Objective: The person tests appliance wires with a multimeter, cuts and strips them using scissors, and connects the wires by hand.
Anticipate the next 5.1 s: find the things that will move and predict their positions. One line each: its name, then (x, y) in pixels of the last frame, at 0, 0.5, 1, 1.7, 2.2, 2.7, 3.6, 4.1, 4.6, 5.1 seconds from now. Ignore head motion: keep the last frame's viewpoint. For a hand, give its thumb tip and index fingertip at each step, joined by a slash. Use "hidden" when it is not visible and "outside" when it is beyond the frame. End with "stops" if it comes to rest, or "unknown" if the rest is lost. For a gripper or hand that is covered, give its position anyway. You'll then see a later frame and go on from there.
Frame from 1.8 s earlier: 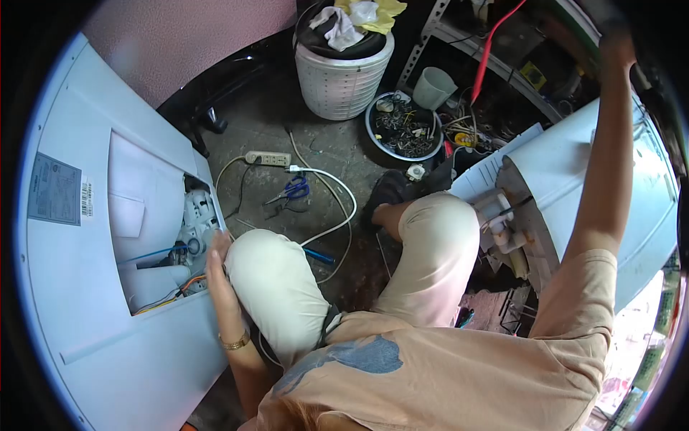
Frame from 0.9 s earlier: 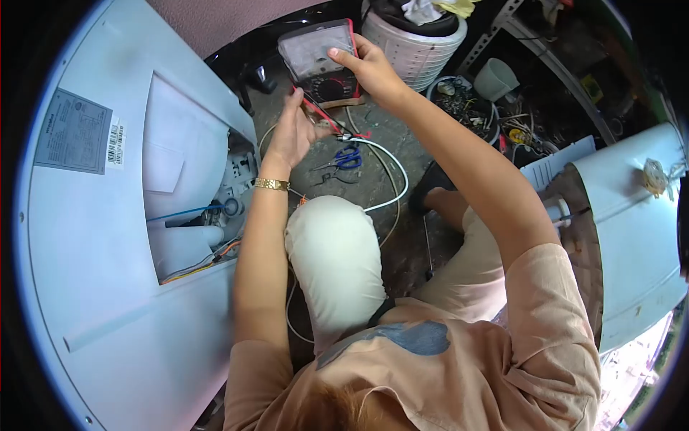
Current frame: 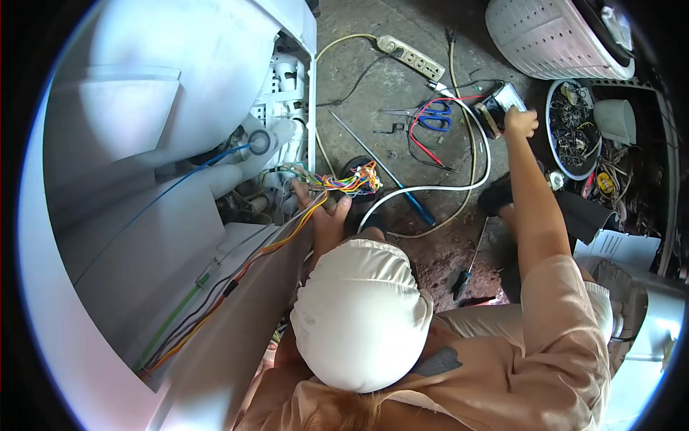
blue-handled scissors: (424, 115) (424, 115) (424, 115) (424, 115) (424, 115) (424, 115) (424, 115) (424, 118) (428, 99) (363, 111)
bundle of multicolored appliance wires: (347, 180) (328, 191) (329, 164) (344, 142) (338, 127) (336, 121) (327, 143) (324, 150) (326, 148) (336, 153)
orange, yellow and black wire harness: (242, 275) (231, 287) (222, 353) (235, 289) (232, 295) stops
left hand: (343, 202)/(311, 183) (332, 240)/(345, 234) (290, 323)/(297, 314) (334, 263)/(330, 260) (342, 136)/(323, 129) (338, 125)/(335, 126) (330, 146)/(323, 142) (313, 145)/(317, 145) (332, 149)/(323, 149) (342, 168)/(334, 150)
right hand: (514, 107)/(530, 111) (319, 175)/(328, 175) (311, 133)/(309, 139) (349, 118)/(349, 103) (341, 104)/(339, 105) (343, 104)/(348, 92) (396, 106)/(398, 97) (422, 105)/(425, 94) (442, 88)/(430, 88) (360, 99)/(349, 109)

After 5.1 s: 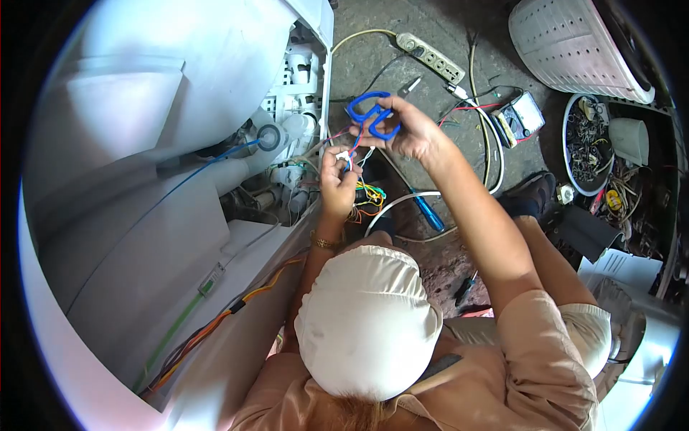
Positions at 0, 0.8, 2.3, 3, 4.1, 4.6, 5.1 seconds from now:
blue-handled scissors: (380, 112) (413, 129) (377, 187) (386, 190) (378, 179) (405, 176) (411, 177)
left hand: (355, 170)/(348, 150) (338, 155)/(336, 149) (329, 154)/(326, 151) (336, 155)/(337, 152) (344, 159)/(344, 158) (357, 168)/(358, 167) (372, 164)/(368, 161)
right hand: (379, 99)/(366, 108) (401, 135)/(406, 124) (375, 200)/(381, 177) (389, 197)/(386, 180) (378, 188)/(379, 169) (395, 191)/(395, 169) (406, 190)/(403, 181)

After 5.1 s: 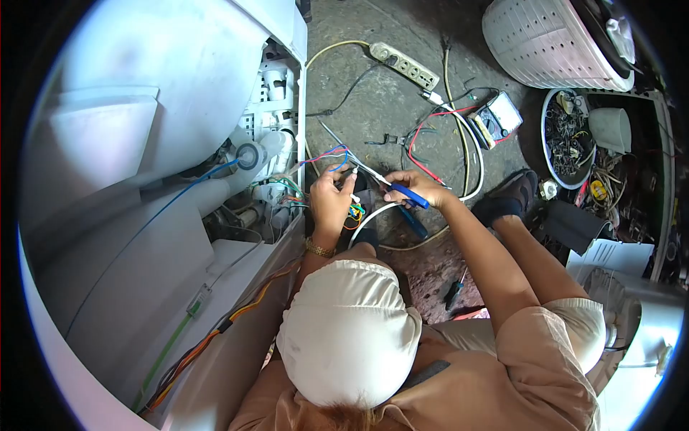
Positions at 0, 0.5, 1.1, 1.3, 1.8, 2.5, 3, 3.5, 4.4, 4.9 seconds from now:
blue-handled scissors: (390, 186) (386, 188) (417, 144) (390, 126) (368, 115) (369, 149) (372, 147) (370, 148) (366, 104) (355, 156)
bundle of multicolored appliance wires: (338, 165) (340, 166) (340, 141) (343, 132) (346, 131) (330, 132) (331, 130) (335, 134) (333, 133) (313, 131)
left hand: (350, 176)/(346, 174) (349, 177)/(347, 174) (349, 139)/(352, 141) (350, 131)/(352, 131) (343, 136)/(343, 131) (333, 127)/(334, 128) (335, 127)/(338, 129) (354, 135)/(347, 136) (344, 134)/(344, 136) (320, 125)/(325, 125)
right hand: (385, 200)/(382, 191) (379, 202)/(376, 193) (401, 154)/(408, 135) (370, 142)/(378, 113) (355, 129)/(364, 105) (361, 166)/(366, 139) (370, 160)/(370, 134) (375, 156)/(374, 133) (356, 117)/(358, 94) (352, 166)/(356, 140)

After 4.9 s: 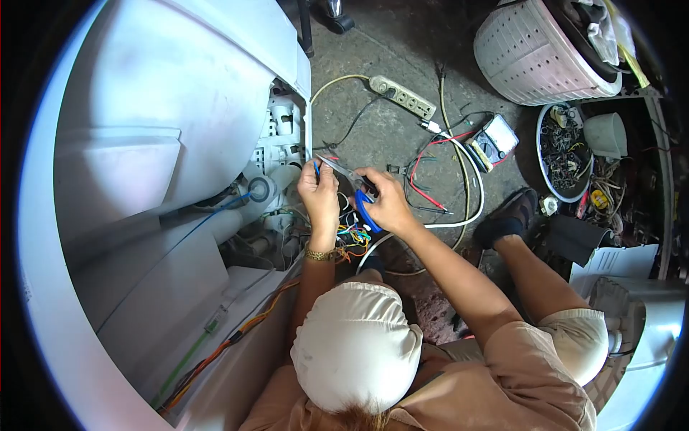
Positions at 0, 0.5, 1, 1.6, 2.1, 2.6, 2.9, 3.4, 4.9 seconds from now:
blue-handled scissors: (357, 189) (355, 184) (359, 178) (363, 185) (369, 189) (358, 198) (357, 197) (360, 191) (381, 129)
bundle of multicolored appliance wires: (319, 167) (320, 168) (324, 170) (335, 175) (309, 178) (312, 183) (314, 183) (329, 181) (327, 171)
left hand: (325, 161)/(329, 161) (329, 162)/(329, 162) (343, 161)/(334, 169) (339, 173)/(345, 167) (315, 170)/(310, 161) (325, 174)/(315, 166) (328, 173)/(319, 169) (344, 180)/(342, 174) (336, 168)/(335, 162)
right hand: (355, 198)/(358, 174) (357, 190)/(355, 170) (362, 184)/(361, 163) (346, 192)/(350, 178) (358, 201)/(365, 179) (353, 211)/(356, 185) (353, 205)/(353, 182) (364, 199)/(361, 176) (378, 150)/(393, 127)

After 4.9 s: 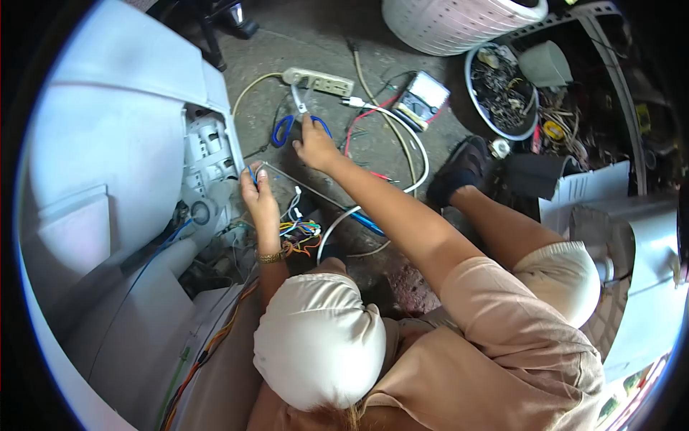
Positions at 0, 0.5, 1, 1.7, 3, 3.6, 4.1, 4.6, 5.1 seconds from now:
analog multimeter: (422, 100) (422, 100) (422, 100) (422, 100) (416, 109) (321, 128) (381, 128) (401, 98) (406, 105)
blue-handled scissors: (301, 119) (329, 126) stops
bundle of multicolored appliance wires: (255, 176) (250, 182) (253, 197) (272, 193) (235, 197) (280, 186) (239, 194) (286, 208) (261, 205)
red test probe with lead: (379, 176) (362, 170) (373, 180) (291, 166) (254, 171) (322, 201) (234, 209) (376, 174) (372, 173)
black test probe with lead: (367, 184) (367, 184) (370, 191) (301, 200) (255, 190) (285, 183) (253, 190) (290, 171) (284, 217)
left hand: (263, 171)/(261, 165) (260, 184)/(258, 171) (262, 193)/(260, 182) (285, 188)/(288, 179) (224, 188)/(229, 176) (286, 176)/(294, 173) (240, 180)/(209, 171) (310, 180)/(293, 155) (269, 194)/(265, 183)
right hand: (301, 140)/(311, 114) (378, 160)/(376, 159) (385, 180)/(399, 182) (301, 190)/(299, 182) (408, 137)/(440, 97) (343, 170)/(338, 90) (388, 164)/(395, 104) (386, 116)/(422, 91) (380, 180)/(386, 167)

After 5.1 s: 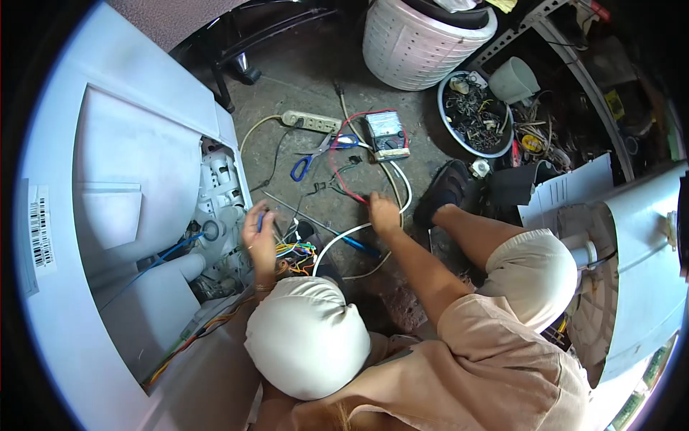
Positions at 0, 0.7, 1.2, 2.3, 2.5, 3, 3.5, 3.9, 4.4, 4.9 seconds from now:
bundle of multicolored appliance wires: (262, 222) (265, 221) (265, 217) (267, 215) (267, 211) (271, 206) (270, 204) (266, 205) (263, 210) (261, 208)
red test probe with lead: (358, 198) (288, 211) (291, 207) (284, 204) (287, 195) (281, 217) (290, 207) (291, 202) (281, 221) (287, 211)
black test probe with lead: (280, 228) (279, 209) (276, 205) (282, 212) (273, 204) (278, 210) (280, 209) (280, 209) (273, 209) (274, 205)
left hand: (269, 213)/(265, 204) (277, 211)/(270, 203) (281, 210)/(263, 201) (268, 205)/(272, 202) (272, 203)/(276, 203) (272, 201)/(274, 196) (277, 202)/(276, 200) (269, 198)/(272, 201) (261, 198)/(265, 205) (260, 198)/(265, 202)
right hand: (368, 206)/(372, 194) (285, 208)/(281, 202) (283, 203)/(280, 201) (275, 213)/(286, 198) (276, 205)/(289, 191) (280, 217)/(276, 208) (280, 213)/(279, 205) (285, 204)/(282, 187) (280, 225)/(275, 211) (279, 224)/(277, 217)

